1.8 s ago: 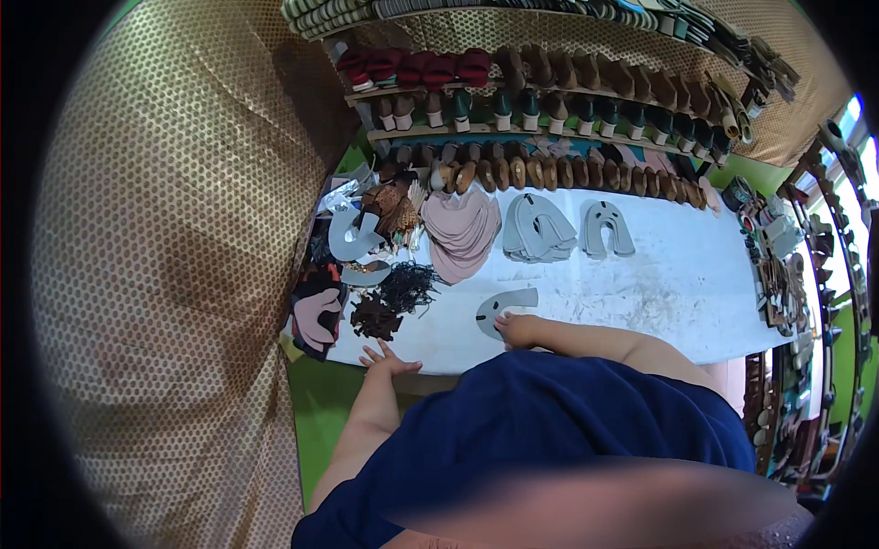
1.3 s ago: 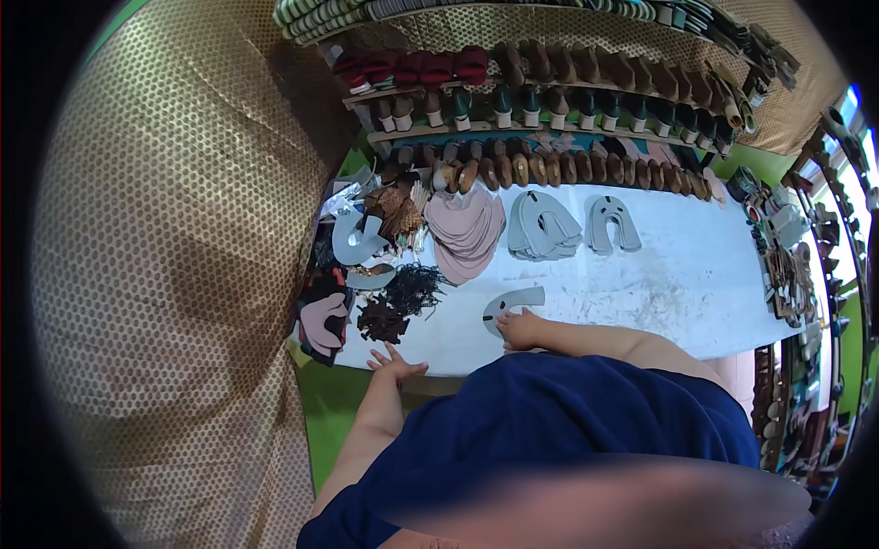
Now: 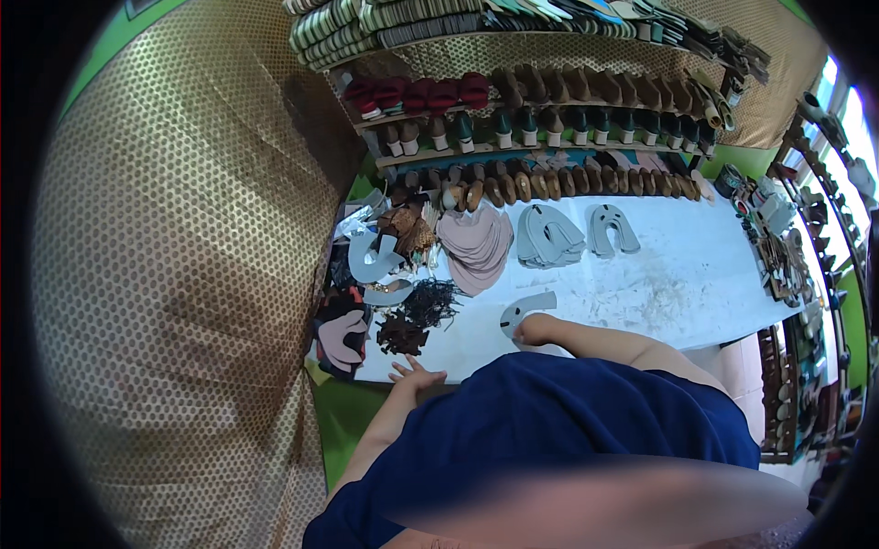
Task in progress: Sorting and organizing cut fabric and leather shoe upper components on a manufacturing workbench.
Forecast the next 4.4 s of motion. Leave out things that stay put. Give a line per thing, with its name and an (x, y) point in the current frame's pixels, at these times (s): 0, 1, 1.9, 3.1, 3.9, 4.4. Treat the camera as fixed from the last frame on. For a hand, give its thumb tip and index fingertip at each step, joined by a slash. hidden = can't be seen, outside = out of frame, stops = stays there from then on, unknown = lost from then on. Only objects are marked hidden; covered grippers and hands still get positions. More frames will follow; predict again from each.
left hand: (448, 371)/(405, 354) (415, 375)/(389, 344) (416, 379)/(393, 343) (427, 367)/(386, 352) (430, 371)/(388, 352) unknown
right hand: (525, 346)/(519, 339) (524, 351)/(521, 325) (526, 340)/(529, 316) (538, 344)/(527, 326) (533, 341)/(527, 325) (529, 339)/(523, 313)

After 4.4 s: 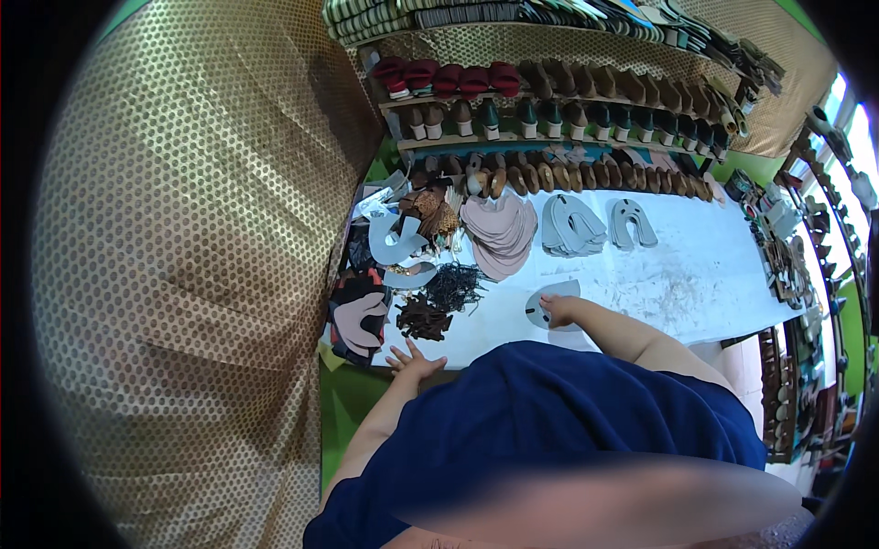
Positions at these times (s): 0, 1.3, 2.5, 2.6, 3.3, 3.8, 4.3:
gray U-shaped shoe upper: (534, 302) (534, 301) (537, 307) (539, 313) (564, 297) (612, 260) (630, 233)
right hand: (547, 329)/(540, 303) (547, 322)/(542, 303) (542, 313)/(537, 307) (543, 310)/(541, 307) (583, 294)/(583, 287) (626, 265)/(625, 259) (637, 240)/(635, 236)

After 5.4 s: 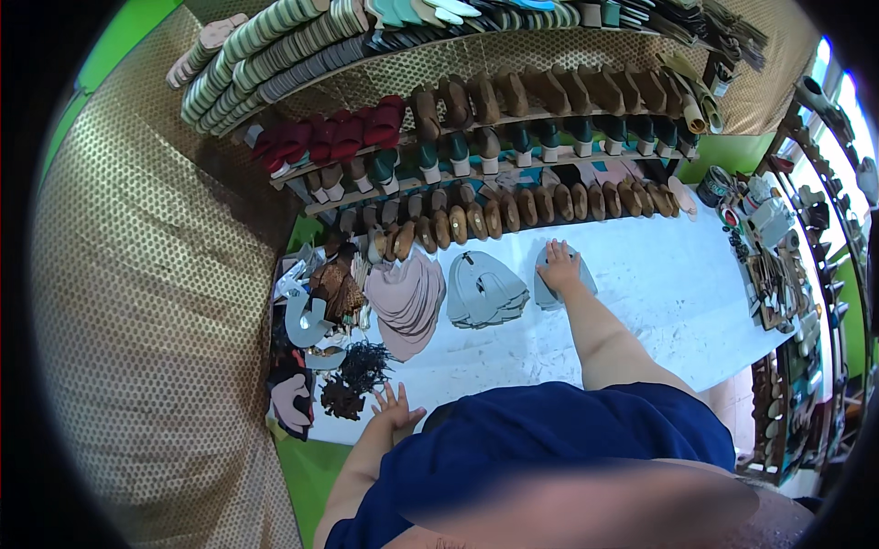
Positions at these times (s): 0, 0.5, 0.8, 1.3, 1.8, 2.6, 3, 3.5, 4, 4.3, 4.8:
gray U-shaped shoe upper: (481, 273) (481, 273) (478, 277) (464, 313) (433, 386) (433, 391) (391, 396) stops
left hand: (427, 413)/(399, 385) (428, 411)/(401, 386) (427, 411)/(400, 385) (427, 407)/(401, 379) (394, 384)/(377, 362) (432, 396)/(432, 393) (404, 395)/(384, 371) (359, 411)/(320, 395) (369, 434)/(329, 409) (369, 435)/(330, 408) unknown
right hand: (537, 264)/(549, 239) (488, 269)/(491, 254) (494, 276)/(493, 270) (480, 310)/(477, 305) (459, 369)/(458, 365) (460, 381)/(455, 366) (473, 407)/(470, 386) (450, 412)/(445, 390) (382, 410)/(375, 401) (372, 401)/(371, 397) (392, 387)/(387, 384)

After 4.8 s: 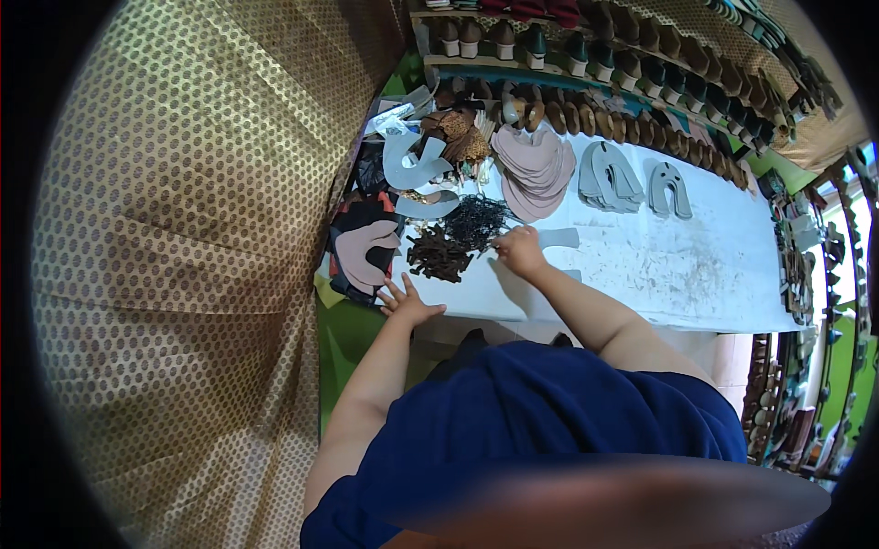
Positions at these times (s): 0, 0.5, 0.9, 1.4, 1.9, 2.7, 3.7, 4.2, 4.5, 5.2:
small dark brown strip: (492, 246) (534, 251) (532, 251) (528, 253) (528, 254) hidden hidden hidden hidden hidden
right hand: (501, 252)/(496, 247) (544, 250)/(541, 246) (541, 251)/(539, 249) (539, 251)/(538, 251) (546, 267)/(531, 253) stops

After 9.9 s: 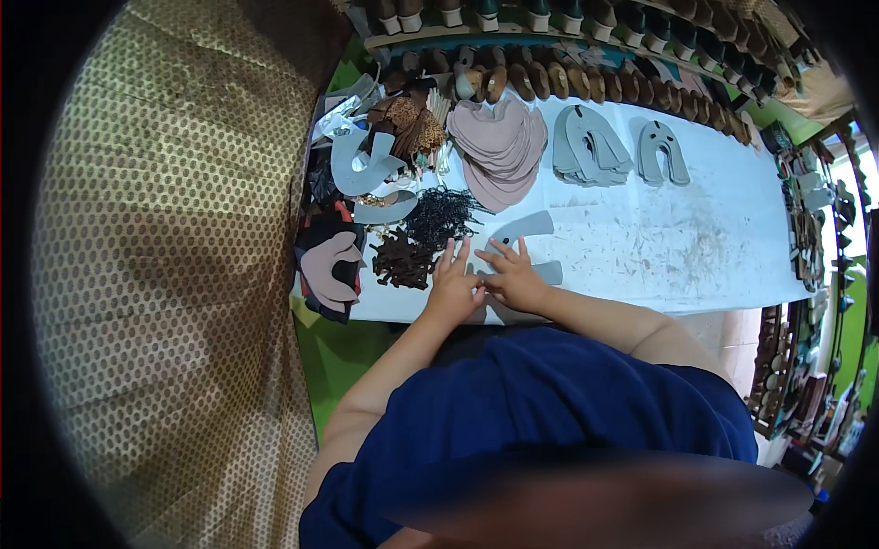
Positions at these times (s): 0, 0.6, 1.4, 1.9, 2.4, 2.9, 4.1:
small dark brown strip: (479, 284) (509, 265) (507, 264) (495, 263) (492, 260) (498, 266) (509, 285)
left hand: (482, 291)/(478, 286) (486, 310)/(490, 272) (489, 290)/(481, 255) (496, 271)/(485, 257) (498, 266)/(489, 260) (503, 271)/(498, 266) (498, 264)/(497, 261)
right hand: (492, 293)/(488, 285) (513, 266)/(517, 259) (517, 285)/(513, 266) (516, 282)/(509, 266) (515, 281)/(508, 266) (514, 281)/(510, 266) (532, 275)/(517, 256)

